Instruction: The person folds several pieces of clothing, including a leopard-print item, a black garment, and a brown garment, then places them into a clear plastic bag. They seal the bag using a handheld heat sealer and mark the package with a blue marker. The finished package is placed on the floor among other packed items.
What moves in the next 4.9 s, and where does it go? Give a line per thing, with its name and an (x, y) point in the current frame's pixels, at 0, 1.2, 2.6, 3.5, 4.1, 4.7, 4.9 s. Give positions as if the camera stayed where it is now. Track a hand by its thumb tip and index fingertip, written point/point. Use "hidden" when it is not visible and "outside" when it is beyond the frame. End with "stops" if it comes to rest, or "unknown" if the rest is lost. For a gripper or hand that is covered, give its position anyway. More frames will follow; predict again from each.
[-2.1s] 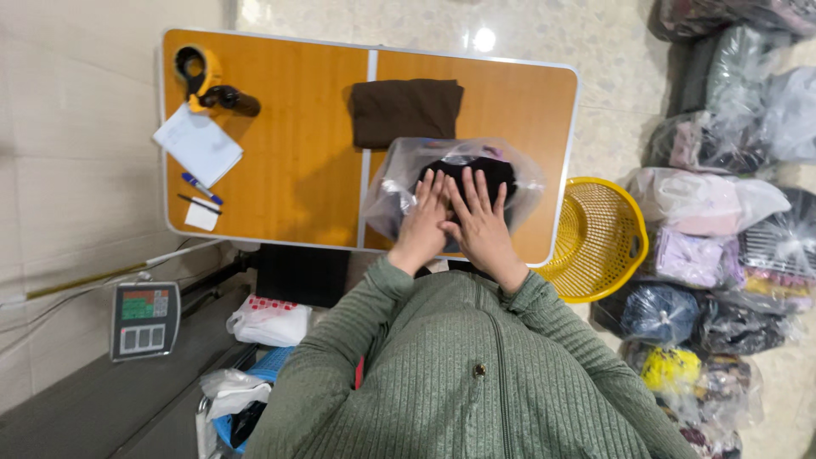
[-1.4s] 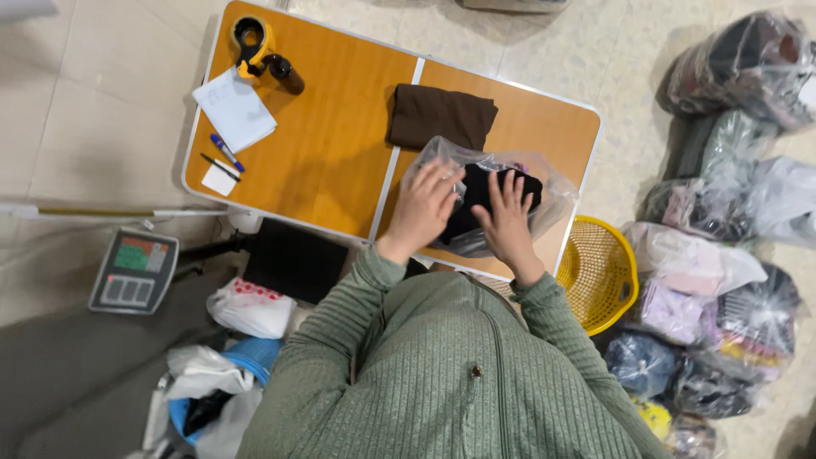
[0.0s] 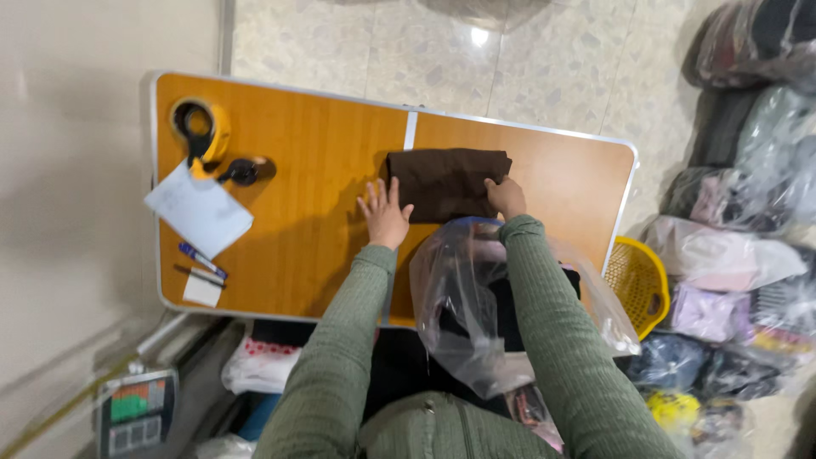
folded brown garment: (446, 184) (424, 172) (482, 299) (508, 319) (501, 286) (494, 283) (501, 285)
clear plastic bag: (510, 303) (510, 303) (510, 303) (501, 330) (508, 315) (508, 327) (513, 328)
left hand: (411, 206)/(392, 179) (383, 171)/(367, 167) (441, 330)/(421, 302) (482, 327)/(467, 299) (497, 332)/(518, 286) (523, 350)/(558, 310) (525, 351)/(561, 313)
right hand: (486, 178)/(499, 179) (485, 147)/(488, 158) (554, 313)/(567, 289) (570, 333)/(562, 313) (602, 354)/(609, 343) (599, 374)/(609, 360) (603, 377)/(614, 360)

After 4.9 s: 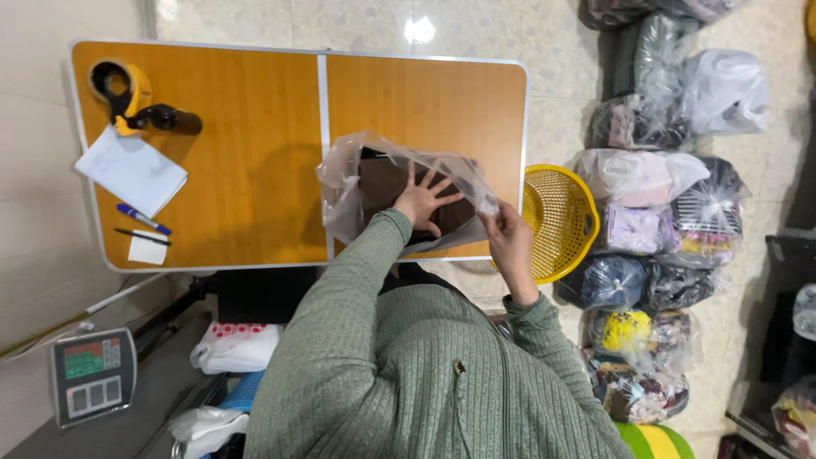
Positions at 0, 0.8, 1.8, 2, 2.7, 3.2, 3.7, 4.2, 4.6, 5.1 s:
folded brown garment: (414, 190) (417, 192) (418, 204) (422, 202) stops
clear plastic bag: (405, 194) (411, 196) (403, 214) (407, 217) (395, 224) (425, 269) (425, 269) (425, 269) (425, 286) (377, 264)
left hand: (437, 238)/(462, 195) (413, 229)/(427, 188) (335, 231)/(332, 228) (334, 242)/(334, 236) (356, 239)/(316, 210) (408, 283)/(384, 252) (387, 329)/(341, 327) (391, 335)/(339, 336) (335, 331)/(281, 321) (205, 289)/(203, 287)
right hand: (482, 213)/(490, 199) (484, 216)/(499, 198) (381, 240)/(373, 206) (382, 237)/(372, 199) (413, 231)/(404, 207) (442, 268)/(451, 231) (406, 343)/(388, 313) (406, 378)/(386, 361) (342, 372)/(320, 354) (225, 346)/(187, 324)

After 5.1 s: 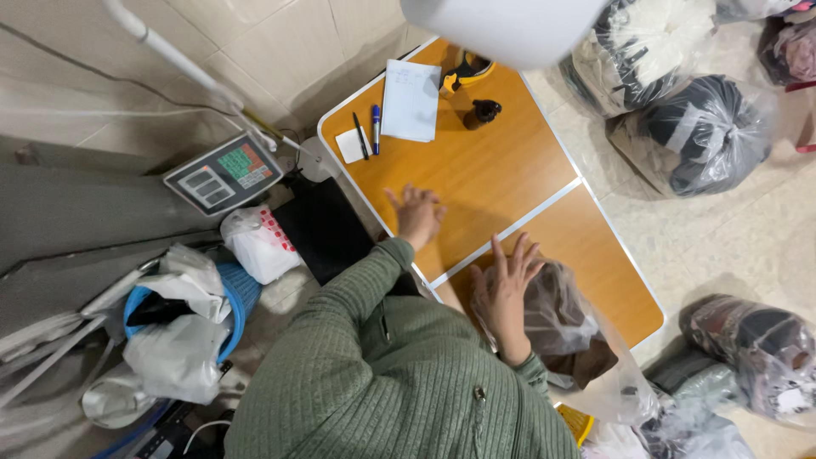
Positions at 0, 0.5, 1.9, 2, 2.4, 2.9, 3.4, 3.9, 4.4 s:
clear plastic bag: (561, 338) (578, 315) (559, 317) (559, 317) (559, 317) (559, 317) (559, 317) (556, 324) (564, 309)
thin black pen: (361, 135) (369, 145) (390, 110) (386, 108) (379, 114) stops
left hand: (444, 208)/(436, 203) (388, 168)/(371, 157) (411, 142)/(403, 121) (414, 142)/(405, 119) (451, 182)/(443, 149) (472, 232)/(481, 195) (550, 302)/(563, 263) (581, 278)/(573, 278) (587, 271)/(573, 269)
right hand: (474, 268)/(496, 236) (459, 253)/(474, 219) (448, 224)/(459, 192) (448, 224)/(459, 191) (452, 218)/(476, 187) (475, 250)/(513, 221) (595, 369)/(658, 385) (647, 392)/(639, 396) (640, 390)/(632, 393)

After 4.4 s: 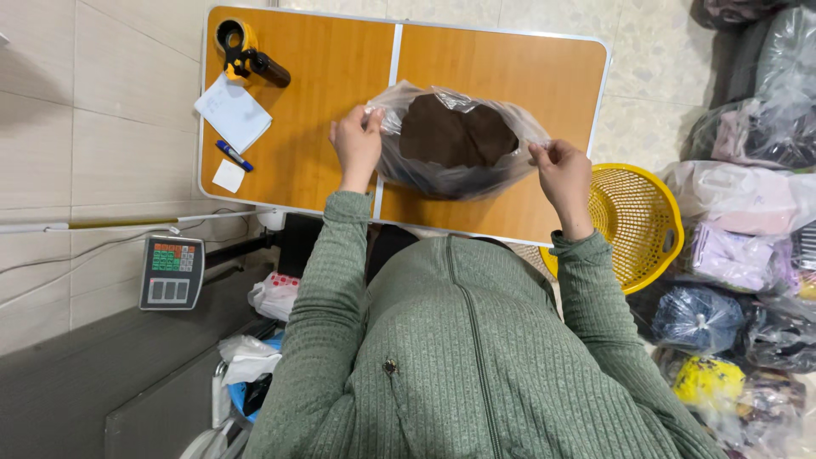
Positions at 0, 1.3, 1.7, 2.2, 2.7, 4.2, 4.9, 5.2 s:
clear plastic bag: (454, 140) (449, 163) (450, 150) (457, 140) (463, 140) (456, 139) (454, 142) (456, 149)
left hand: (380, 110)/(377, 118) (440, 206)/(440, 204) (439, 157)/(438, 157) (438, 141)/(449, 130) (442, 123)/(449, 96) (441, 166)/(449, 127) (456, 167)/(454, 135) (452, 173)/(441, 162)
right hand: (533, 143)/(538, 151) (533, 143)/(530, 147) (527, 148)/(522, 144) (469, 103)/(478, 58) (470, 97)/(470, 96) (459, 123)/(454, 113) (458, 132)/(454, 112) (446, 166)/(453, 136)

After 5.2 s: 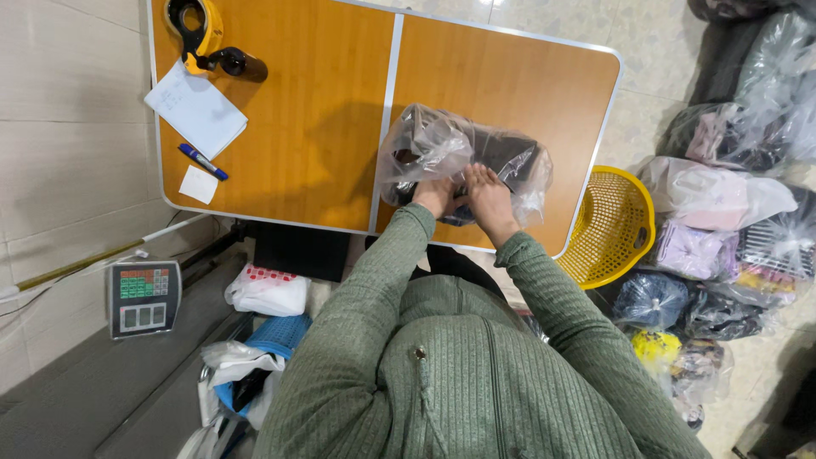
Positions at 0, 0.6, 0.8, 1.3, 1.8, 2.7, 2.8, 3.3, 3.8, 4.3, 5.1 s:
clear plastic bag: (464, 163) (463, 159) (462, 161) (459, 161) (452, 159) (448, 173) (446, 182) (428, 177) (415, 157) (417, 143) (428, 138)
yellow tape dispenser: (194, 28) (194, 28) (194, 28) (194, 28) (194, 28) (194, 28) (194, 28) (194, 28) (194, 28) (172, 28) (204, 108)
left hand: (468, 204)/(454, 187) (450, 190)/(433, 183) (450, 169)/(446, 164) (401, 135)/(413, 131) (406, 203)/(411, 191) (333, 238)/(338, 228) (329, 237)/(334, 228) (229, 189)/(231, 186) (170, 85)/(164, 75) (156, 44)/(118, 8) (202, 89)/(169, 97)
right hand: (462, 199)/(470, 167) (470, 202)/(477, 164) (469, 187)/(472, 159) (467, 189)/(464, 162) (463, 186)/(458, 159) (467, 193)/(460, 168) (468, 198)/(460, 174) (454, 198)/(444, 169) (439, 191)/(432, 165) (430, 180)/(430, 177) (438, 173)/(436, 163)

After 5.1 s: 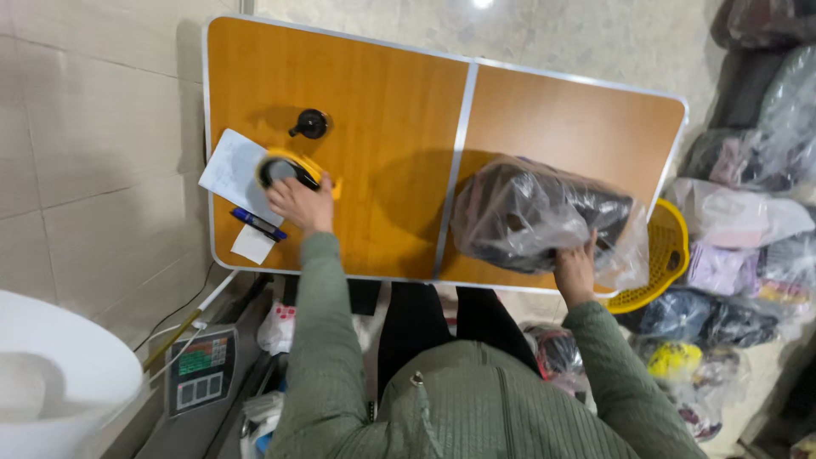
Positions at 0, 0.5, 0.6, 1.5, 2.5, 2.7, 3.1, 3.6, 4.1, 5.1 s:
clear plastic bag: (548, 219) (547, 222) (546, 220) (542, 229) (528, 222) (528, 221) (532, 223) (525, 221) (518, 219) (531, 231)
yellow tape dispenser: (293, 176) (506, 241) (528, 229) (500, 203) (540, 225) (599, 253) (531, 196) (528, 207) (528, 239) (527, 313)
left hand: (325, 175)/(290, 183) (553, 281)/(514, 260) (588, 270)/(548, 251) (519, 209)/(529, 199) (584, 279)/(569, 242) (638, 315)/(641, 276) (575, 241)/(553, 206) (580, 253)/(553, 213) (582, 289)/(549, 247) (562, 369)/(535, 319)
right hand: (561, 255)/(557, 244) (549, 245)/(552, 219) (538, 247)/(546, 221) (544, 251)/(547, 226) (536, 252)/(537, 237) (530, 252)/(528, 234) (541, 250)/(537, 230) (538, 247)/(537, 227) (525, 250)/(526, 228) (542, 267)/(546, 244)

